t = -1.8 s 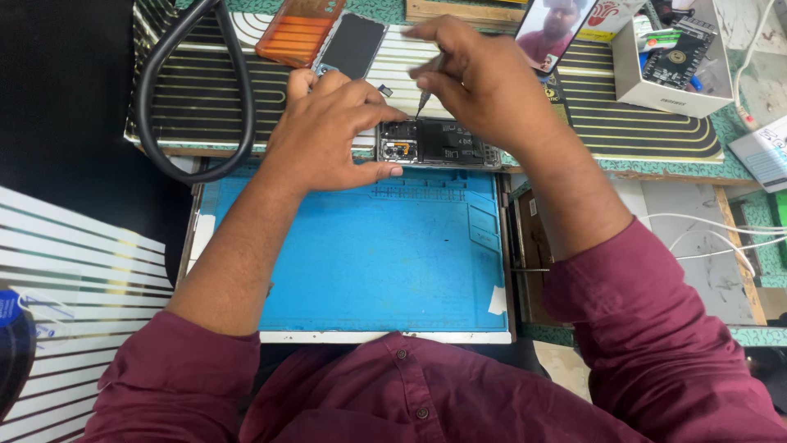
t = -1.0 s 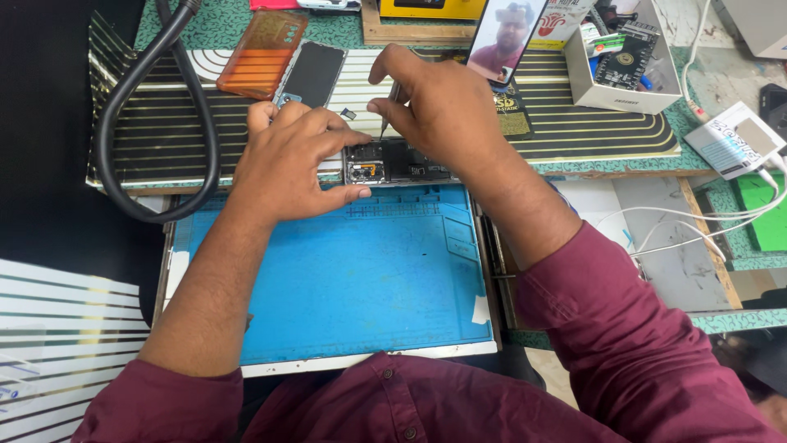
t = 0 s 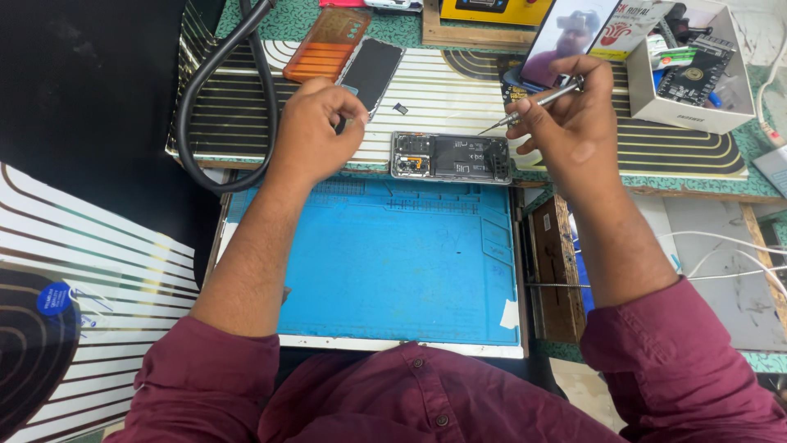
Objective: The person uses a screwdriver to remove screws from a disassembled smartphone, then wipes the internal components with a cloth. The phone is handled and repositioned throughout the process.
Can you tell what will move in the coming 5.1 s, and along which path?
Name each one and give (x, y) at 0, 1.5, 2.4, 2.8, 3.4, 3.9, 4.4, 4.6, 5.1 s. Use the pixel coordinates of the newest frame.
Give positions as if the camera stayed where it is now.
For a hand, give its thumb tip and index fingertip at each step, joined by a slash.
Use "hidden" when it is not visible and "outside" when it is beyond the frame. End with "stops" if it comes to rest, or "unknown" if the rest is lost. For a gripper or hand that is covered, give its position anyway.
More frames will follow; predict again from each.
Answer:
silver precision screwdriver: (536, 103) (507, 115) (479, 135) (484, 131) (489, 128) (527, 114) (549, 97) (551, 97) (540, 101)
left hand: (358, 123)/(359, 120) (367, 132)/(366, 132) (410, 135)/(413, 157) (415, 135)/(416, 143) (425, 135)/(420, 141) (451, 156)/(445, 130) (424, 197)/(430, 135) (426, 198)/(434, 138) (428, 200)/(434, 140)
right hand: (523, 103)/(559, 68) (493, 119)/(525, 82) (480, 134)/(506, 117) (485, 132)/(510, 115) (492, 122)/(515, 111) (514, 122)/(567, 67) (540, 103)/(584, 50) (537, 102)/(582, 49) (529, 105)/(567, 52)

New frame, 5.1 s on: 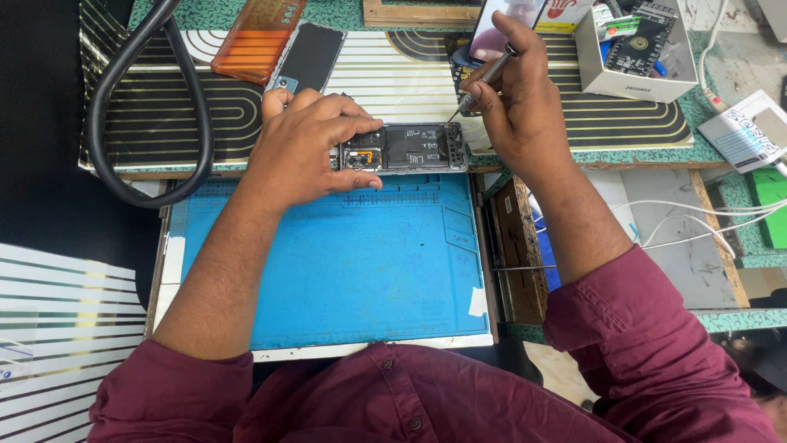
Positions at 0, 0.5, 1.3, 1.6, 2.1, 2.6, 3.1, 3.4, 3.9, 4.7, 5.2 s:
silver precision screwdriver: (483, 81) (474, 86) (435, 101) (434, 102) (439, 104) (441, 105) (431, 113) (433, 115) (487, 70) (475, 73) (465, 74)
left hand: (378, 194)/(378, 130) (378, 194)/(378, 128) (391, 157)/(369, 136) (392, 145)/(370, 143) (396, 148)/(370, 147) (397, 142)/(367, 143) (394, 136)/(368, 139) (402, 143)/(379, 135) (391, 176)/(383, 98) (386, 177)/(384, 118) (386, 176)/(384, 119)
right hand: (473, 85)/(504, 26) (462, 89)/(476, 46) (434, 105)/(459, 75) (434, 102)/(458, 66) (433, 106)/(458, 73) (432, 109)/(461, 77) (428, 118)/(454, 96) (425, 123)/(451, 90) (476, 77)/(511, 20) (462, 79)/(486, 14) (450, 72)/(470, 37)

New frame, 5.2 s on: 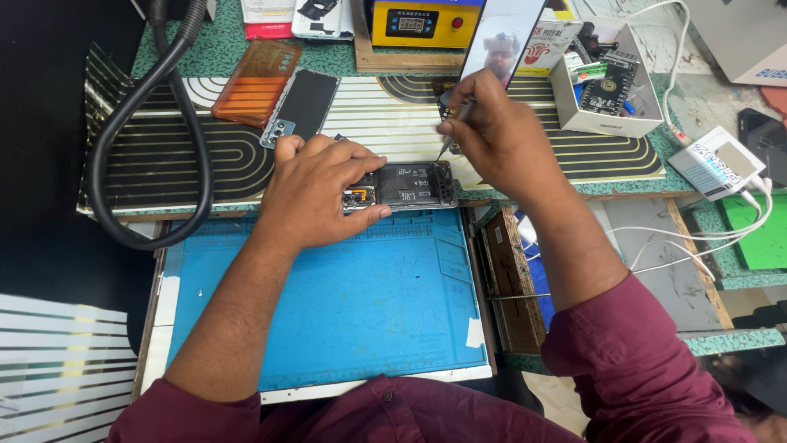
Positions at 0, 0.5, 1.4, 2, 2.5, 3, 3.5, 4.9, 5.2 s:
silver precision screwdriver: (455, 126) (451, 125) (452, 130) (500, 113) (518, 113) (512, 114) (526, 122) (445, 150) (425, 154)
left hand: (384, 217)/(381, 165) (384, 217)/(381, 165) (384, 217)/(379, 164) (300, 155)/(299, 151) (312, 169)/(307, 170) (320, 150)/(308, 153) (317, 152)/(303, 155) (334, 161)/(319, 114) (361, 172)/(339, 119)
right hand: (441, 123)/(458, 95) (434, 121)/(433, 81) (437, 147)/(443, 100) (484, 112)/(514, 81) (511, 122)/(516, 75) (506, 123)/(511, 77) (518, 127)/(513, 106) (439, 147)/(460, 119) (430, 148)/(451, 127)

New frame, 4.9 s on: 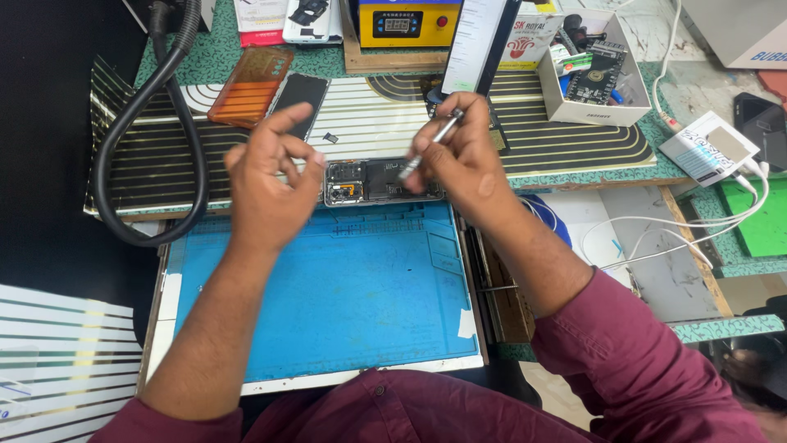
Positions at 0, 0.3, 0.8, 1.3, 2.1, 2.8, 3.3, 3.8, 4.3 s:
silver precision screwdriver: (430, 145) (409, 149) (412, 147) (408, 154) (387, 154) (356, 138) (342, 134) (334, 136) (334, 136)
left hand: (322, 159)/(305, 114) (347, 168)/(325, 118) (355, 176)/(324, 116) (364, 190)/(344, 127) (348, 229)/(310, 127) (351, 230)/(298, 129) (349, 228)/(297, 130) (349, 230)/(296, 129) (346, 226)/(266, 120)
right hand: (424, 142)/(443, 115) (413, 143)/(433, 122) (415, 142)/(440, 120) (408, 150)/(431, 125) (379, 160)/(396, 117) (355, 139)/(362, 93) (343, 134)/(348, 86) (324, 134)/(336, 111) (325, 130)/(331, 109)

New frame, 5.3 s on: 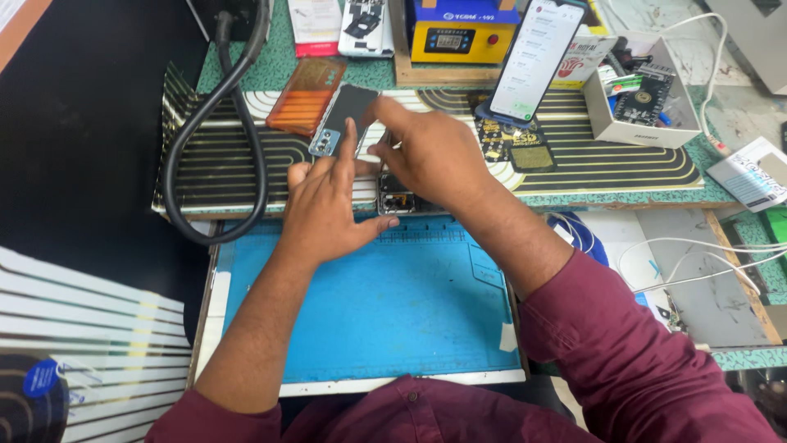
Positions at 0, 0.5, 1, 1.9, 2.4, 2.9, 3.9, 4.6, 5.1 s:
silver precision screwdriver: (389, 143) (398, 144) (422, 133) (406, 161) (406, 161) (397, 181) (396, 172) (394, 175) (486, 102)
left hand: (397, 227)/(341, 121) (403, 226)/(351, 122) (400, 226)/(354, 124) (402, 226)/(372, 135) (402, 225)/(371, 135) (392, 232)/(377, 127) (395, 227)/(373, 108) stops
right hand: (376, 149)/(370, 112) (385, 157)/(378, 115) (407, 145)/(431, 88) (392, 181)/(399, 122) (393, 180)/(399, 122) (389, 200)/(386, 156) (389, 190)/(381, 166) (389, 194)/(378, 159) (471, 110)/(487, 89)

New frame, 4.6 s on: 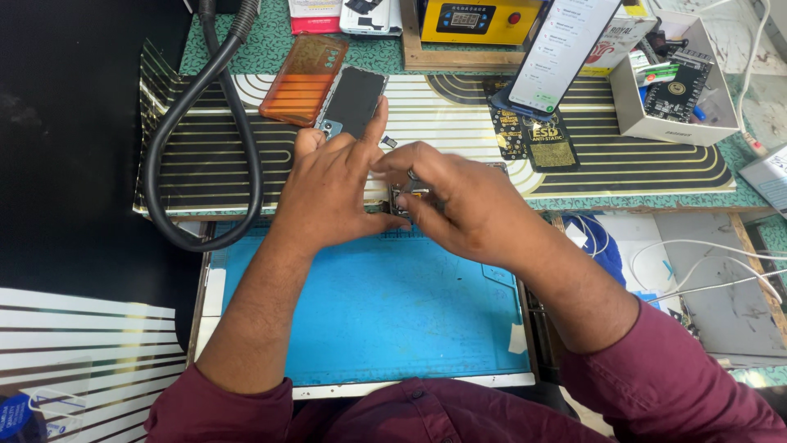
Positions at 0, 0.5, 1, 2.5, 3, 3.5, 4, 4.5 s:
silver precision screwdriver: (408, 185) (527, 102) (529, 144) (515, 145) (477, 158) (480, 156) (483, 157) (481, 163)
left hand: (405, 235)/(379, 98) (408, 238)/(376, 98) (378, 164)/(384, 146) (401, 147)/(388, 146) (417, 173)/(411, 105) (412, 170)/(398, 84) (420, 175)/(406, 88) (426, 180)/(417, 105)
right hand: (401, 206)/(389, 167) (507, 111)/(530, 86) (519, 138)/(545, 120) (508, 142)/(532, 116) (484, 164)/(493, 144) (489, 160)/(497, 145) (488, 160)/(500, 141) (483, 166)/(511, 113)

